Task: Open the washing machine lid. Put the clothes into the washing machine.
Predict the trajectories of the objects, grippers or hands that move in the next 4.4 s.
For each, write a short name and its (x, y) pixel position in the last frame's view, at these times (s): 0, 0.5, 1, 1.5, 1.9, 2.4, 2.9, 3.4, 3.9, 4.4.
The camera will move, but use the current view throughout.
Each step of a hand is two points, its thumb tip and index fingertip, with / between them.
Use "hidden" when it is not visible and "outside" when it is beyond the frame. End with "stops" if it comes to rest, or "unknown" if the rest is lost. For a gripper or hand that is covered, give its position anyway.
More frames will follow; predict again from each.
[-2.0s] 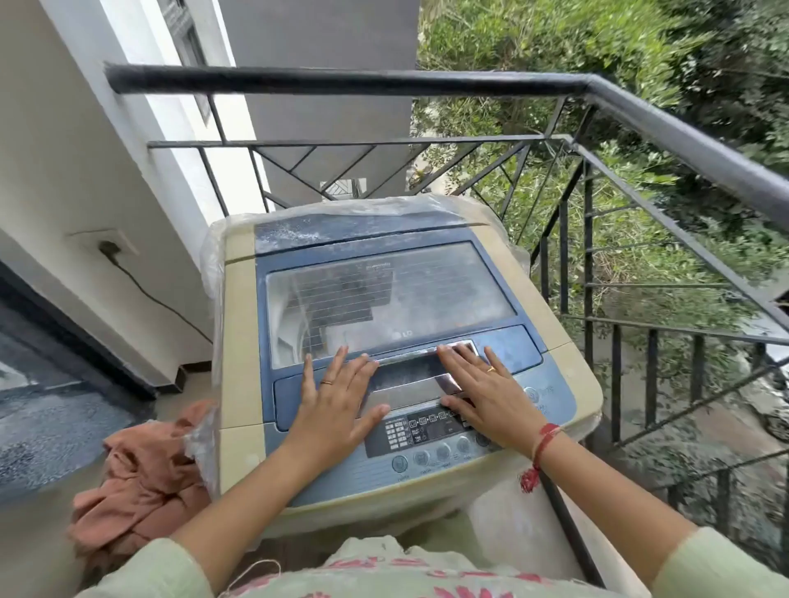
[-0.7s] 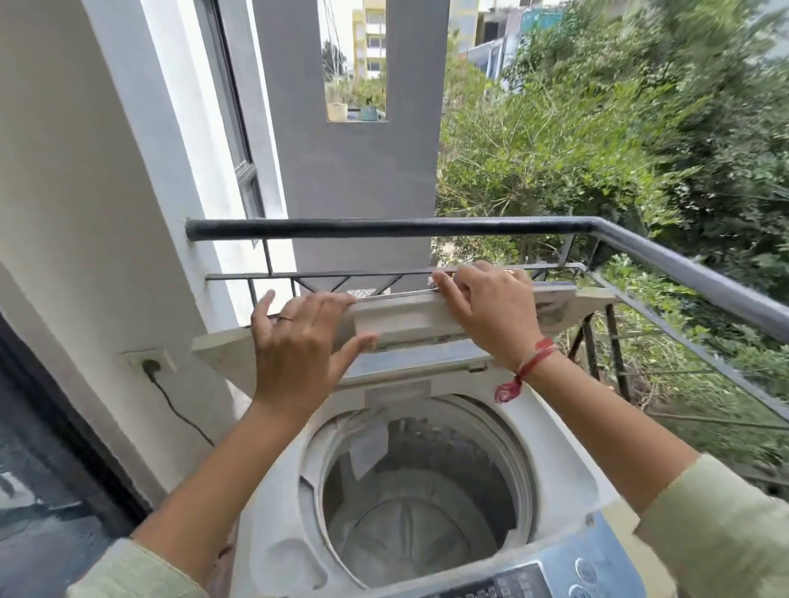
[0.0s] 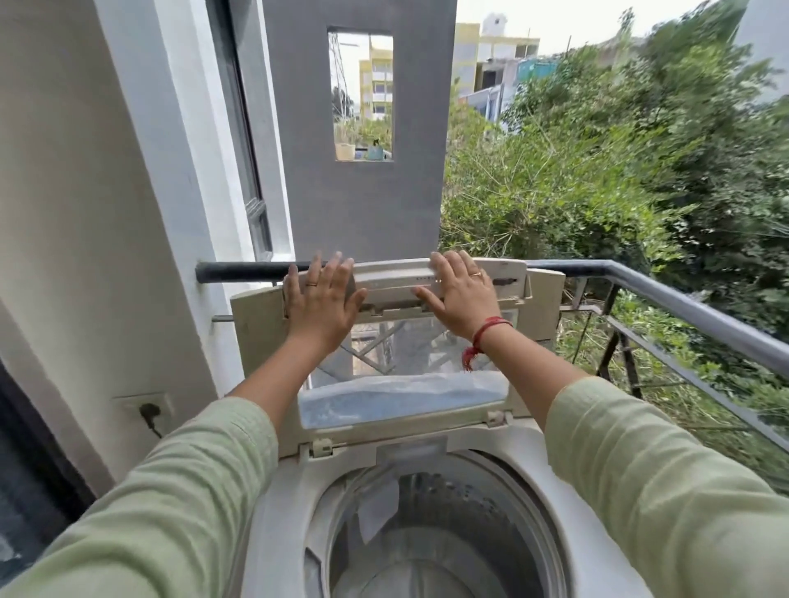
washing machine lid with window: (401, 345) (403, 356) (412, 359) (346, 367) stops
left hand: (363, 288)/(348, 262) (361, 289)/(349, 251) (364, 316)/(347, 266) (340, 483)/(317, 450) outside outside outside outside outside outside
right hand: (417, 286)/(437, 254) (449, 303)/(450, 256) (444, 312)/(453, 265) (475, 495)/(466, 481) outside outside outside outside outside outside

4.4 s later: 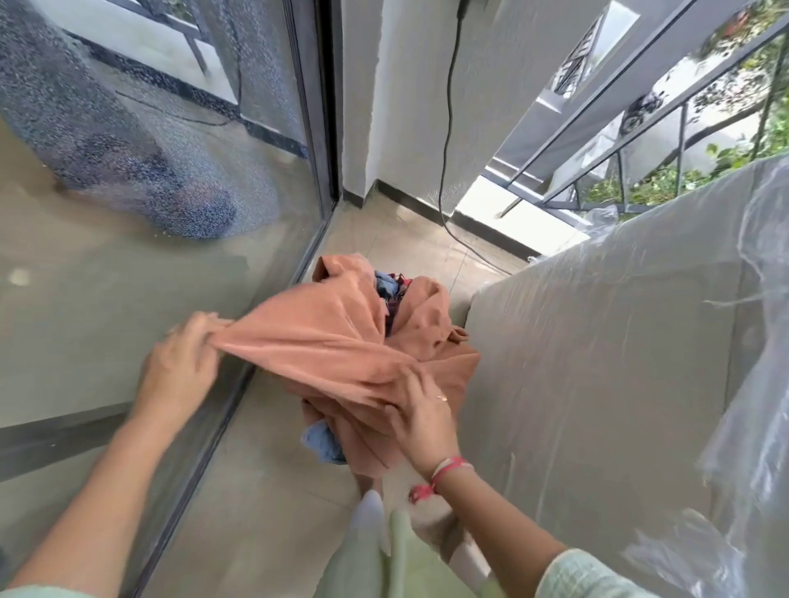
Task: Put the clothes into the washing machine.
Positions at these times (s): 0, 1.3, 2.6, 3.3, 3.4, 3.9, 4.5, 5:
left hand: (204, 347)/(219, 328) (368, 249)/(360, 158) unknown

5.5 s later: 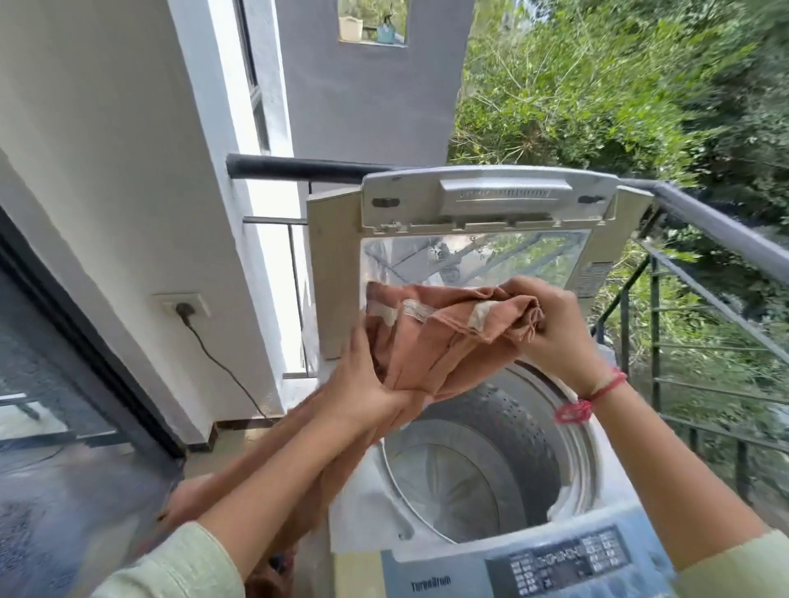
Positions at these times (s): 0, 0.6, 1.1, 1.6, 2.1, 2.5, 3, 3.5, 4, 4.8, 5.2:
large peach cloth: (401, 376) (374, 424) (283, 452) (302, 435) (385, 441) (314, 485) (323, 466) (414, 465) (331, 473) (431, 395) (411, 482)
left hand: (442, 387)/(387, 308) (491, 438)/(484, 378) (279, 537)/(257, 420) (289, 432)/(302, 407) (450, 439)/(440, 381) (312, 527)/(284, 437) (289, 461)/(300, 448) (432, 453)/(419, 419) (286, 572)/(250, 483) (380, 422)/(384, 371) (421, 459)/(396, 401)
right hand: (503, 314)/(505, 307) (548, 422)/(548, 407) (307, 487)/(305, 382) (351, 427)/(332, 409) (516, 438)/(499, 406) (319, 494)/(303, 400) (368, 420)/(365, 407) (498, 439)/(491, 426) (299, 516)/(276, 445) (506, 370)/(480, 342) (450, 442)/(431, 395)

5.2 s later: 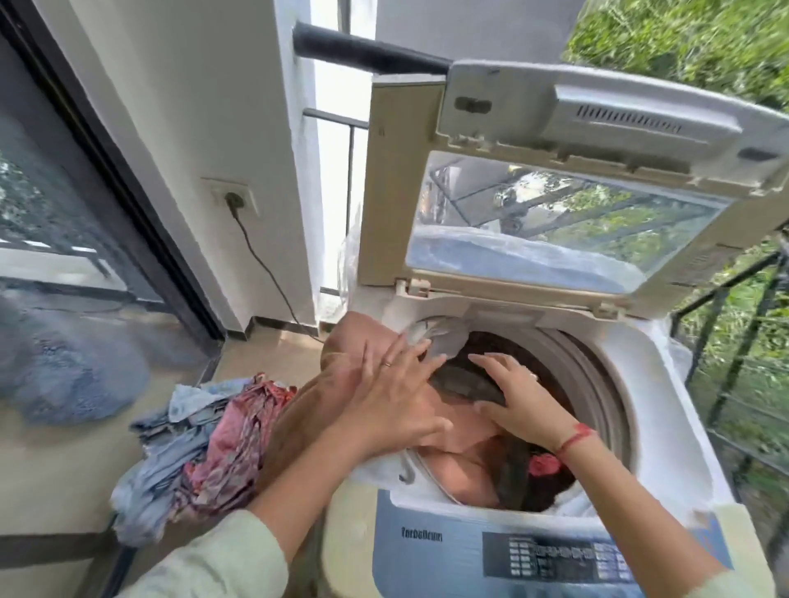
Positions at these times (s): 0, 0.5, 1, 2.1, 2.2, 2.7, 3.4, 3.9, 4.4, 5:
large peach cloth: (419, 432) (344, 409) (461, 335) (460, 431) stops
red and white leaf-print sheet: (234, 446) (234, 446) (234, 446) (234, 446) (234, 446) (234, 446) (258, 443) (228, 408) (176, 394) (195, 384)
left hand: (436, 414)/(424, 348) (329, 450)/(326, 401) (389, 339)/(407, 316) (372, 362)/(364, 332) (287, 390)/(271, 364) (102, 520)/(99, 514) (211, 503)/(203, 467) (199, 445)/(183, 405) (207, 366)/(188, 287) (127, 285)/(156, 279)
right hand: (471, 404)/(463, 350) (384, 424)/(357, 345) (598, 347)/(591, 312) (488, 378)/(474, 352) (423, 384)/(408, 360) (196, 407)/(192, 396) (285, 437)/(295, 424) (266, 351)/(268, 350) (208, 264)/(211, 266) (222, 272)/(214, 256)

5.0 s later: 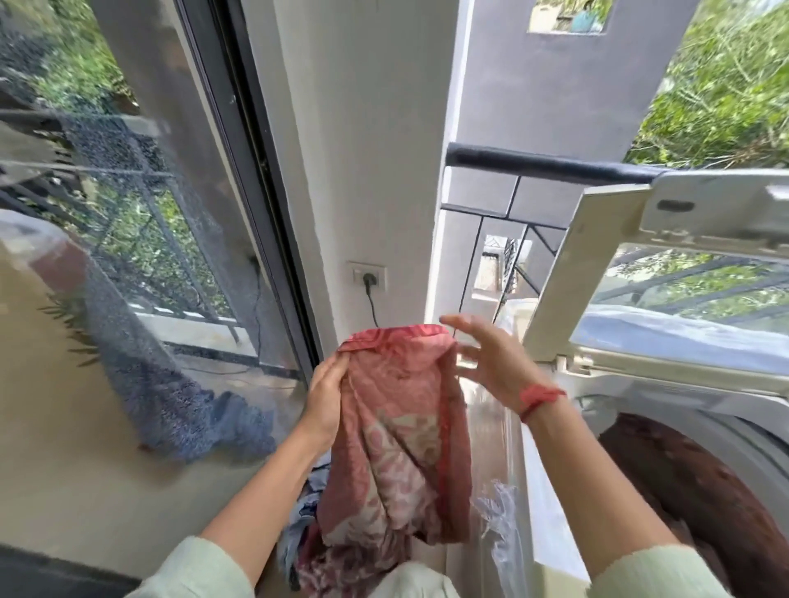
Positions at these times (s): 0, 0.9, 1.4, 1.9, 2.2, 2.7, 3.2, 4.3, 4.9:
red and white leaf-print sheet: (397, 450) (364, 464) (399, 430) (371, 369) (343, 416) (268, 453) (352, 394) (335, 431) (314, 440)
left hand: (352, 356)/(373, 352) (279, 387)/(271, 389) (334, 405)/(326, 411) (292, 214)/(295, 236) (197, 287)/(213, 276) outside/(28, 230) (271, 372)/(260, 353) (265, 412)/(248, 350) (217, 292)/(278, 270)
right hand: (440, 348)/(432, 334) (430, 314)/(439, 324) (488, 243)/(477, 255) (533, 237)/(513, 225) (452, 278)/(445, 271) (448, 422)/(441, 427) (443, 192)/(420, 172) (430, 241)/(429, 250) (423, 383)/(425, 382)

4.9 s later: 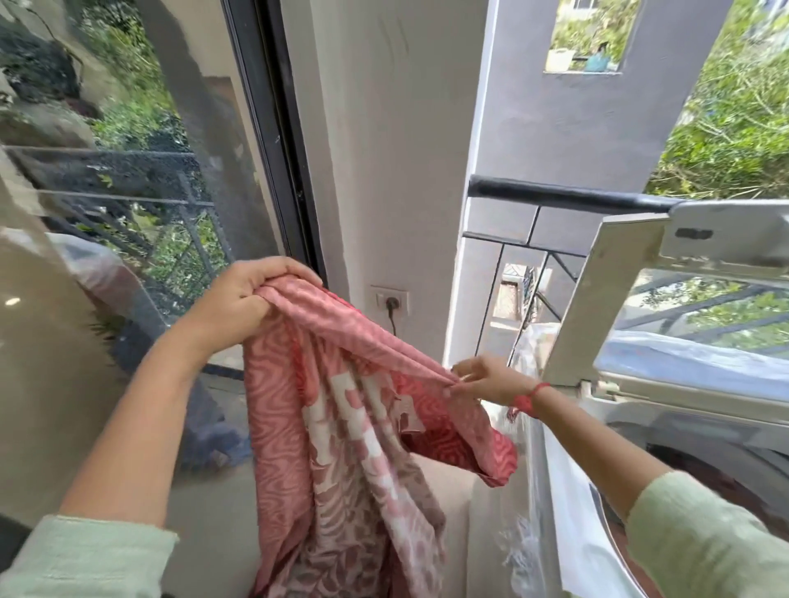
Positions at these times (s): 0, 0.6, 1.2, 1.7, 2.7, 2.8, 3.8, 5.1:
red and white leaf-print sheet: (351, 444) (401, 460) (403, 435) (419, 439) (332, 368) (369, 392) (400, 430) (309, 404)
left hand: (268, 306)/(321, 288) (411, 407)/(416, 352) (363, 314)/(375, 319) (438, 329)/(442, 309) (5, 196)/(44, 210) (121, 256)/(145, 265) (383, 276)/(386, 260) (161, 198)/(141, 197)
right hand: (448, 401)/(450, 401) (401, 319)/(404, 308) (466, 366)/(465, 345) (428, 321)/(444, 310) (518, 247)/(497, 257) (497, 248)/(480, 262) (393, 282)/(388, 285) (449, 349)/(434, 350)

